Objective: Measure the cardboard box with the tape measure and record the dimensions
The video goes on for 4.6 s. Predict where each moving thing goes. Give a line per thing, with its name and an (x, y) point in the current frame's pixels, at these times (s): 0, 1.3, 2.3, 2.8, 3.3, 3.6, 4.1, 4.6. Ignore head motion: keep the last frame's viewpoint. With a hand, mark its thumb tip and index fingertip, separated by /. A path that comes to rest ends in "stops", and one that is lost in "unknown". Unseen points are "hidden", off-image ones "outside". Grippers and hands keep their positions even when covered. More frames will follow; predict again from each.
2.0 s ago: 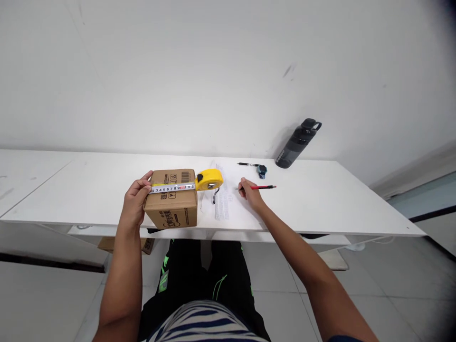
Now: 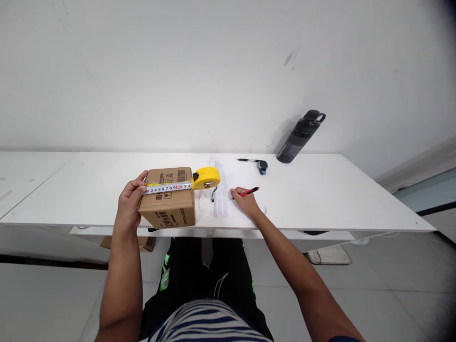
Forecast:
yellow tape measure: (206, 178) (208, 181) (231, 196) (241, 200) (230, 206) (217, 239) (223, 265) (228, 239)
red pen: (246, 193) (231, 198) hidden hidden hidden (231, 195) (231, 195) (249, 187)
right hand: (231, 190)/(237, 199) (227, 190)/(228, 175) (227, 205)/(239, 194) (237, 210)/(249, 202) (226, 216)/(239, 206) (215, 255)/(227, 230) (242, 188)/(236, 182) (234, 186)/(233, 192)

